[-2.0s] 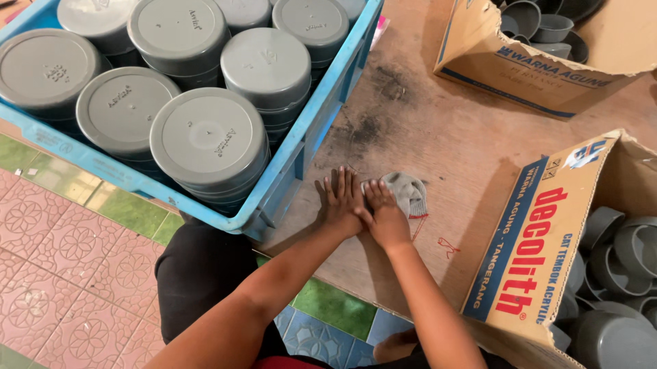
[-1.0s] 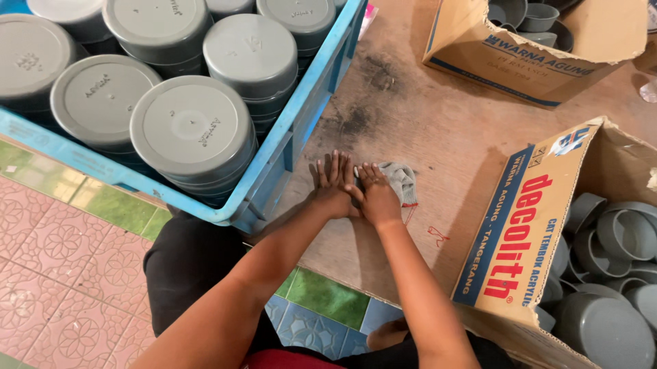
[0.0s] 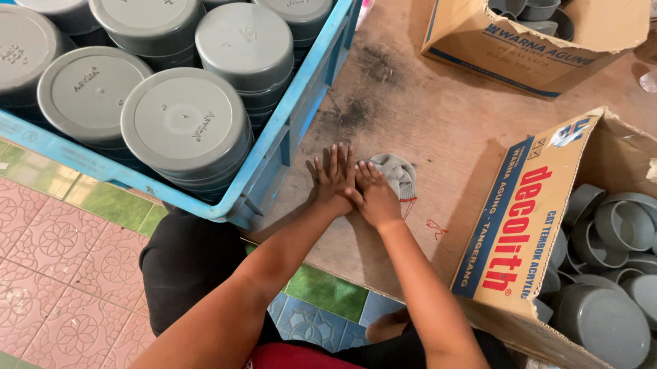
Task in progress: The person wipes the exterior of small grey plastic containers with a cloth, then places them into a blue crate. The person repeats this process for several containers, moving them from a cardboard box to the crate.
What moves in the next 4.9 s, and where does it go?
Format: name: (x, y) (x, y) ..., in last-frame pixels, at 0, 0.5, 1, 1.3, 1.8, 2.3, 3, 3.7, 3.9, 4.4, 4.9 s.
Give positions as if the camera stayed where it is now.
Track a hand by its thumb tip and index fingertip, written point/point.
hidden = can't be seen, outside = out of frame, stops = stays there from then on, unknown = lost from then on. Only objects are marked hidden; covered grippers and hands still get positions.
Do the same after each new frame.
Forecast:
left hand: (356, 182)/(352, 147) (359, 193)/(351, 148) (366, 199)/(352, 148) (365, 194)/(351, 147) (367, 205)/(354, 146) (355, 207)/(352, 150) (364, 203)/(354, 153) (356, 197)/(351, 151) (358, 193)/(352, 150) (356, 186)/(349, 151) (358, 187)/(349, 152)
right hand: (344, 189)/(354, 168) (350, 213)/(356, 190) (368, 184)/(364, 168) (358, 188)/(358, 172) (374, 185)/(375, 171) (358, 176)/(369, 161) (367, 184)/(377, 166) (356, 179)/(369, 162) (354, 208)/(365, 188) (351, 173)/(367, 158) (346, 205)/(361, 186)

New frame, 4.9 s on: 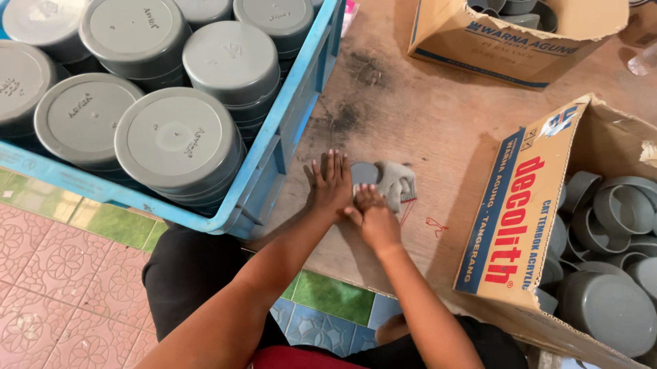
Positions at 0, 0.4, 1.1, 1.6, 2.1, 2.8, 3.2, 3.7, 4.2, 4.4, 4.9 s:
small grey round plastic container: (362, 177) (362, 181) (362, 182) (363, 186) (364, 181) (349, 188) (350, 188) (351, 186) (347, 179) (344, 177) (343, 175)
grey knit glove with red cuff trim: (396, 184) (401, 175) (401, 175) (401, 175) (401, 175) (401, 175) (398, 168) (390, 161) (381, 178) (372, 174) (370, 171)
left hand: (355, 189)/(344, 155) (373, 207)/(347, 156) (355, 211)/(364, 152) (350, 205)/(373, 168) (368, 220)/(361, 155) (352, 209)/(340, 171) (357, 212)/(338, 163) (358, 210)/(337, 161) (341, 206)/(340, 162) (345, 199)/(336, 161) (337, 191)/(339, 157)
right hand: (344, 207)/(358, 188) (359, 171)/(374, 154) (359, 216)/(372, 154) (366, 193)/(383, 159) (367, 179)/(377, 161) (355, 203)/(354, 179) (375, 182)/(365, 166) (372, 166)/(370, 158) (329, 204)/(338, 184) (326, 210)/(336, 195) (320, 204)/(333, 198)

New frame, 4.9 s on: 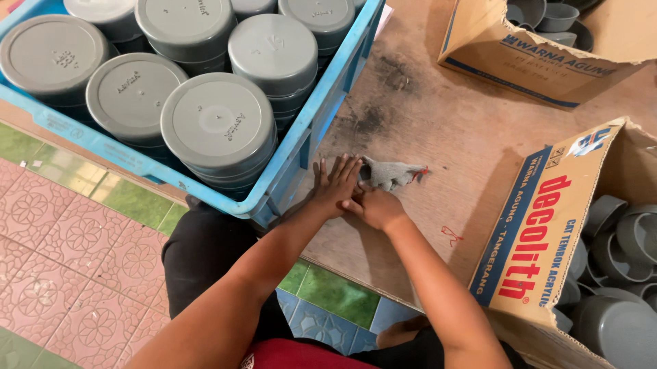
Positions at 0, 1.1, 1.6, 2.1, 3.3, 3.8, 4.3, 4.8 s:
small grey round plastic container: (363, 176) (364, 175) (363, 178) (363, 178) (362, 185) (362, 189) (368, 187) (375, 189)
grey knit glove with red cuff trim: (392, 174) (389, 159) (387, 163) (388, 162) (378, 158) (380, 157) (408, 137) (417, 150)
left hand: (356, 191)/(361, 159) (366, 208)/(361, 161) (360, 203)/(363, 161) (352, 193)/(365, 160) (354, 202)/(361, 166) (365, 206)/(362, 163) (371, 210)/(361, 163) (366, 212)/(379, 165)
right hand: (339, 202)/(350, 198) (362, 186)/(371, 194) (342, 200)/(352, 198) (365, 198)/(369, 205) (343, 205)/(352, 186) (359, 189)/(368, 170) (389, 154)/(402, 148) (398, 168)/(390, 157)

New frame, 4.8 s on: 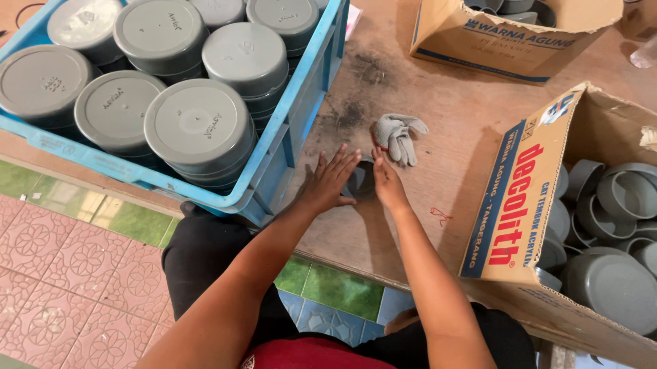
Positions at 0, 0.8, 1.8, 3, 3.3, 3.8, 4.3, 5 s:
small grey round plastic container: (360, 178) (375, 170) (357, 191) (353, 188) (353, 186) (357, 185) stops
grey knit glove with red cuff trim: (396, 136) (396, 136) (395, 135) (378, 157) (374, 154) (368, 158) stops
left hand: (355, 202)/(360, 155) (375, 201)/(374, 159) (356, 212)/(362, 194) (362, 202)/(348, 168) (359, 209)/(351, 170) (354, 217)/(347, 168) (354, 216)/(346, 167) (354, 204)/(351, 167)
right hand: (378, 156)/(372, 147) (381, 164)/(381, 153) (387, 168)/(386, 151) (350, 213)/(360, 180) (347, 198)/(355, 168) (330, 201)/(347, 173) (330, 205)/(342, 178) (352, 200)/(348, 181)

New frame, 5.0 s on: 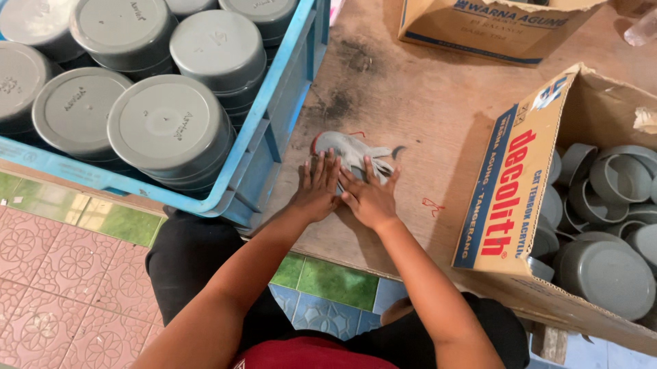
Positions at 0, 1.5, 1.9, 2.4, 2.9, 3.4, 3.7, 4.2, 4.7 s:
grey knit glove with red cuff trim: (352, 152) (356, 149) (355, 155) (354, 153) (359, 152) (364, 153) (357, 148) (365, 162) (363, 148)
left hand: (343, 197)/(339, 158) (355, 199)/(336, 159) (349, 196)/(329, 154) (335, 203)/(326, 149) (353, 201)/(336, 150) (359, 208)/(341, 149) (347, 200)/(341, 147) (344, 202)/(341, 149) (358, 204)/(338, 150)
right hand: (341, 193)/(336, 173) (357, 173)/(361, 157) (338, 195)/(343, 174) (329, 197)/(326, 181) (349, 182)/(350, 161) (346, 182)/(351, 162) (331, 195)/(334, 172) (339, 197)/(353, 174) (348, 172)/(358, 152)

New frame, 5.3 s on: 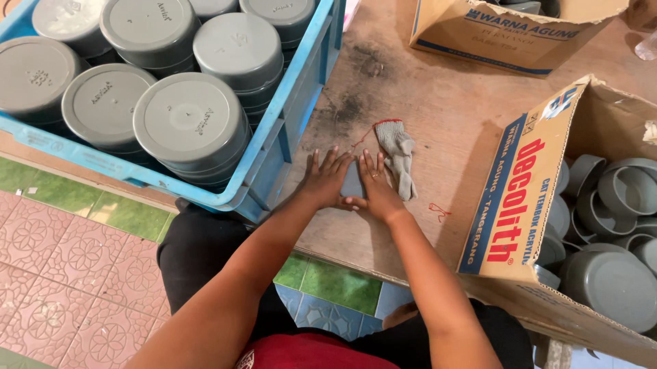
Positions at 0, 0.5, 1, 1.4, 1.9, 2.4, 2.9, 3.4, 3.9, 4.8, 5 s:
small grey round plastic container: (352, 181) (352, 182) (354, 182) (354, 182) (360, 178) (362, 162) (343, 129) outside outside (283, 29) (290, 44)
left hand: (355, 207)/(353, 156) (350, 206)/(353, 157) (354, 205)/(353, 158) (354, 209)/(351, 156) (355, 207)/(352, 154) (358, 205)/(352, 128) (346, 187)/(326, 88) (294, 52)/outside (264, 4)/outside (299, 84)/outside (304, 105)/outside
right hand: (343, 202)/(361, 156) (341, 204)/(362, 156) (347, 212)/(362, 156) (352, 217)/(360, 156) (357, 214)/(365, 153) (366, 216)/(372, 126) (348, 199)/(350, 84) (290, 44)/outside outside (299, 89)/outside (304, 106)/outside

